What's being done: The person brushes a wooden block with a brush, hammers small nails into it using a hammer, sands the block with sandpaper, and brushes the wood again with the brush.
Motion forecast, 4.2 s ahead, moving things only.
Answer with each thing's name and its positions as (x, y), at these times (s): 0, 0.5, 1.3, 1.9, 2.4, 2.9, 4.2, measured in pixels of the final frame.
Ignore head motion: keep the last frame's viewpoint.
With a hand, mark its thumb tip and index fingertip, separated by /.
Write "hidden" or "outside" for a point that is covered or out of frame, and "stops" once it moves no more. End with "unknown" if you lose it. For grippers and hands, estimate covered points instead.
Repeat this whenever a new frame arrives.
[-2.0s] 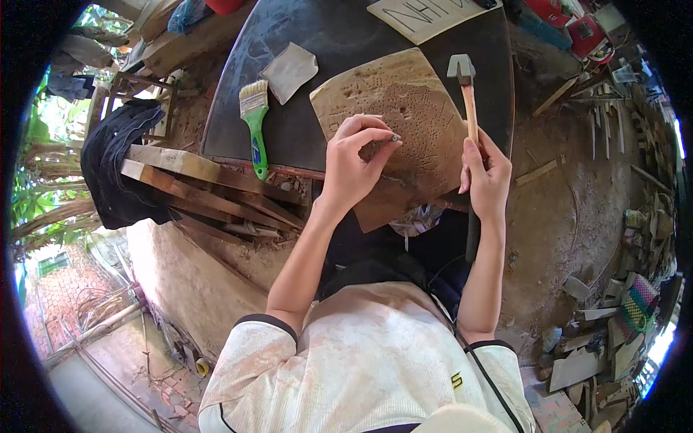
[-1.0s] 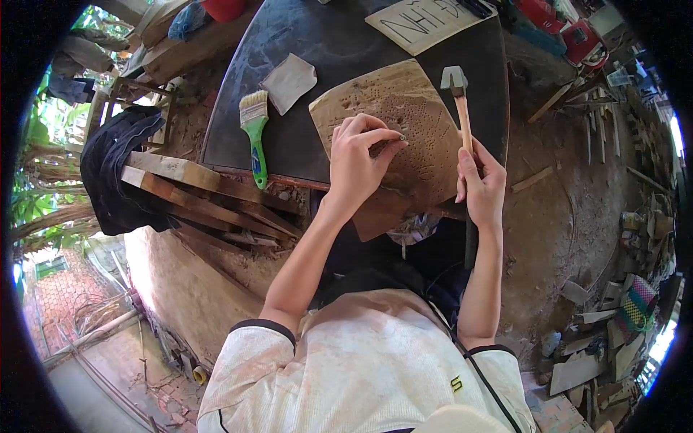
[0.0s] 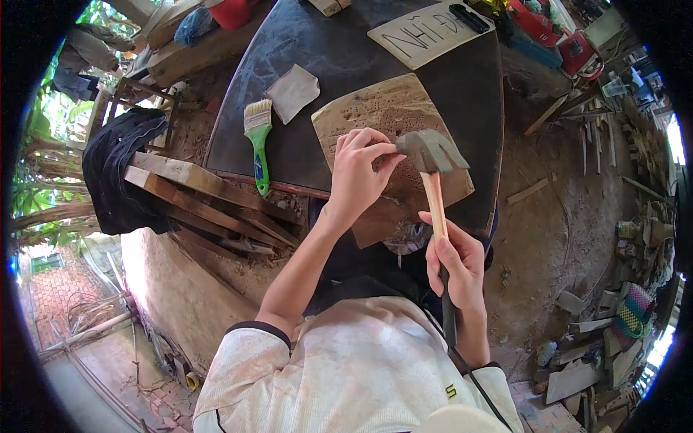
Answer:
claw hammer with black grip: (439, 223) (431, 221) (437, 218) (433, 218) (463, 233) (438, 221) (435, 220)
left hand: (394, 159)/(391, 150) (396, 160)/(390, 151) (415, 177)/(381, 121) unknown
right hand: (437, 235)/(422, 211) (429, 234)/(413, 210) (437, 229)/(421, 206) (435, 233)/(419, 213) (461, 247)/(438, 215) (438, 230)/(421, 213) (433, 229)/(418, 213)

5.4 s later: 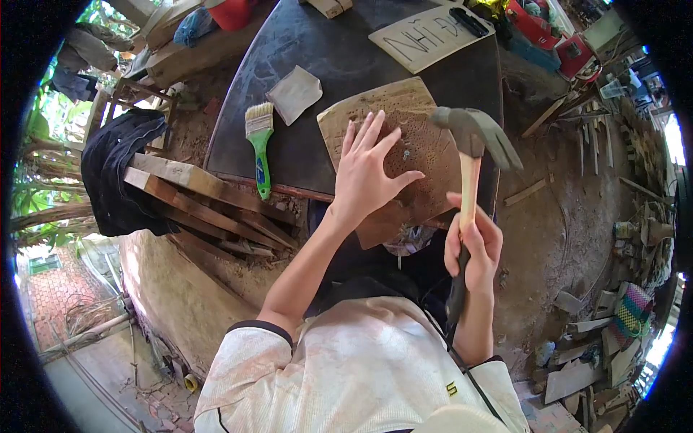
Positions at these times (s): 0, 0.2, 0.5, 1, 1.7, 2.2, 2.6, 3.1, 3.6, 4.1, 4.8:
claw hammer with black grip: (468, 216) (461, 172) (458, 168) (460, 167) (458, 165) (458, 164) (469, 137) (462, 81) (458, 83) (461, 88) (461, 88)
small metal nail: (407, 155) (408, 155) (409, 155) (408, 154) (344, 81) (342, 91) (340, 99) stops
piece of sandpaper: (295, 94) (295, 94) (295, 94) (295, 94) (295, 94) (295, 94) (295, 94) (295, 94) (295, 94) (295, 94) (417, 178)
left hand: (419, 174)/(397, 132) (407, 168)/(399, 155) (405, 160)/(400, 154) (404, 158)/(399, 153) (347, 88)/(340, 83) (355, 88)/(345, 83) (408, 171)/(383, 129) (398, 167)/(377, 133) (396, 161)/(378, 136) (324, 132)/(292, 114) (387, 230)/(382, 202)
right hand: (467, 222)/(450, 193) (456, 174)/(455, 152) (451, 169)/(451, 151) (455, 163)/(451, 149) (454, 162)/(449, 147) (454, 162)/(449, 147) (461, 135)/(461, 127) (451, 80)/(456, 79) (451, 83)/(459, 78) (484, 142)/(498, 120) (405, 200)/(391, 174)

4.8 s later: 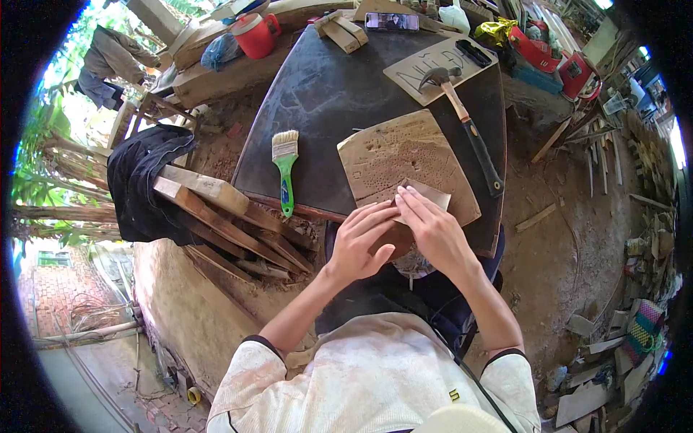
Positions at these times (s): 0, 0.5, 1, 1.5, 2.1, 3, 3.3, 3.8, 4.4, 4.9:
piece of sandpaper: (424, 200) (433, 147) (391, 172) (382, 183) (385, 189) (409, 219) (443, 209) (415, 234) (439, 228) (436, 215)
left hand: (396, 245)/(392, 221) (382, 232)/(346, 187) (379, 233)/(338, 188) (377, 233)/(334, 190) (374, 233)/(334, 190) (373, 232)/(341, 190) (372, 234)/(345, 190) stops
right hand: (413, 220)/(401, 197) (417, 159)/(398, 147) (383, 183)/(372, 165) (381, 189)/(369, 169) (384, 202)/(369, 184) (408, 227)/(406, 202) (424, 224)/(422, 205) (412, 247)/(408, 224) (425, 250)/(421, 231) (421, 236)/(421, 214)

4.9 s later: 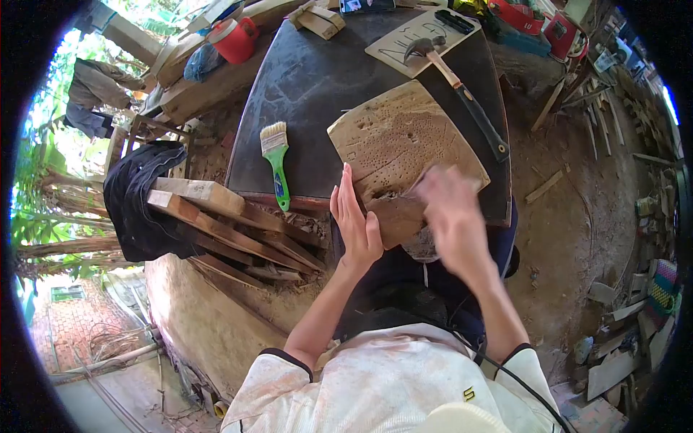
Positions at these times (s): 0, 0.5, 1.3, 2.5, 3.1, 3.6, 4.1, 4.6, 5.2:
piece of sandpaper: (442, 187) (389, 149) (374, 140) (430, 117) (454, 160) (474, 174) (434, 172) (372, 140) (434, 128)
left hand: (370, 213)/(346, 172) (373, 213)/(341, 173) (370, 213)/(337, 173) (374, 214)/(341, 173) (374, 215)/(339, 175) (373, 214)/(341, 173) (369, 214)/(335, 175) stops
right hand: (429, 211)/(425, 187) (386, 159)/(374, 142) (362, 155)/(355, 139) (424, 127)/(400, 108) (453, 180)/(443, 159) (468, 194)/(461, 172) (434, 191)/(421, 168) (378, 159)/(364, 142) (429, 144)/(419, 126)

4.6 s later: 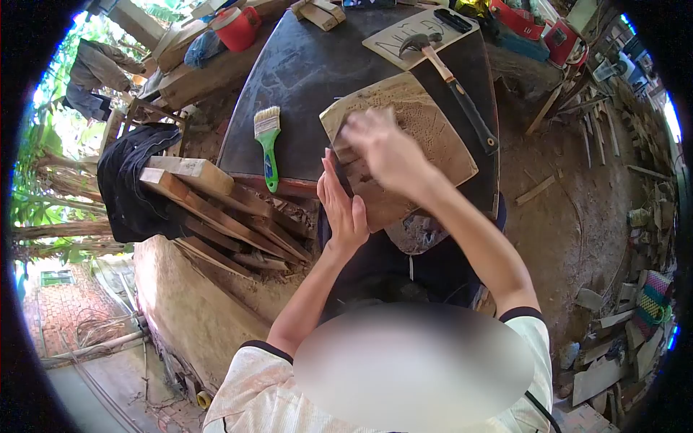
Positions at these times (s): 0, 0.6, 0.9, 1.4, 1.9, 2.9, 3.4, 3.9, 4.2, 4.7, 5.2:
square pitted wooden block: (396, 146) (395, 147) (396, 145) (393, 141) (377, 111) (401, 92) (398, 86) (388, 87) (388, 86) (396, 89) (401, 92)
piece of sandpaper: (363, 127) (424, 117) (455, 190) (505, 214) (495, 195) (442, 42) (351, 62) (413, 35) (419, 32) (438, 26) (395, 57)
left hand: (360, 195)/(323, 157) (358, 196)/(320, 160) (361, 226)/(338, 204) (362, 201)/(373, 204) (346, 135)/(339, 152) (373, 118)/(353, 105) (352, 96)/(335, 92) (357, 99)/(339, 92) (352, 97)/(338, 88) (366, 109)/(347, 99) (369, 112)/(351, 99)
right hand: (367, 144)/(355, 128) (419, 132)/(409, 115) (451, 216)/(447, 190) (510, 231)/(504, 214) (502, 210)/(493, 198) (424, 53)/(426, 52) (356, 79)/(352, 65) (394, 51)/(396, 46) (395, 49)/(396, 47) (434, 32)/(432, 33) (364, 104)/(384, 60)

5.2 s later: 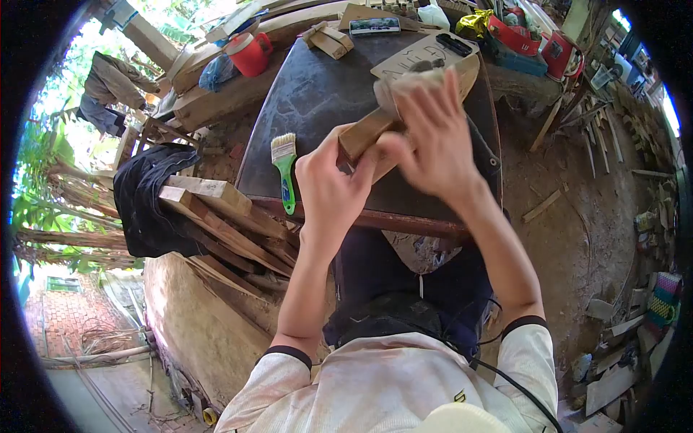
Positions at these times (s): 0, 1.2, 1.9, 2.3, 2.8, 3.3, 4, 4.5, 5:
square pitted wooden block: (408, 121) (400, 124) (425, 196) (416, 189) stops
piece of sandpaper: (403, 91) (429, 77) (466, 221) (460, 185) (423, 147) (382, 158) (404, 153) (436, 144) (421, 156)
left hand: (381, 141)/(365, 129) (376, 136)/(361, 127) (389, 255)/(404, 239) (384, 248)/(376, 209) (391, 248)/(355, 195) (388, 245)/(341, 196) (386, 245)/(343, 196) stops
right hand: (377, 134)/(392, 94) (389, 108)/(411, 77) (455, 245)/(452, 219) (442, 197)/(440, 177) (413, 165)/(403, 147) (381, 169)/(368, 148) (390, 172)/(383, 152) (415, 170)/(406, 149) (411, 171)/(406, 152)

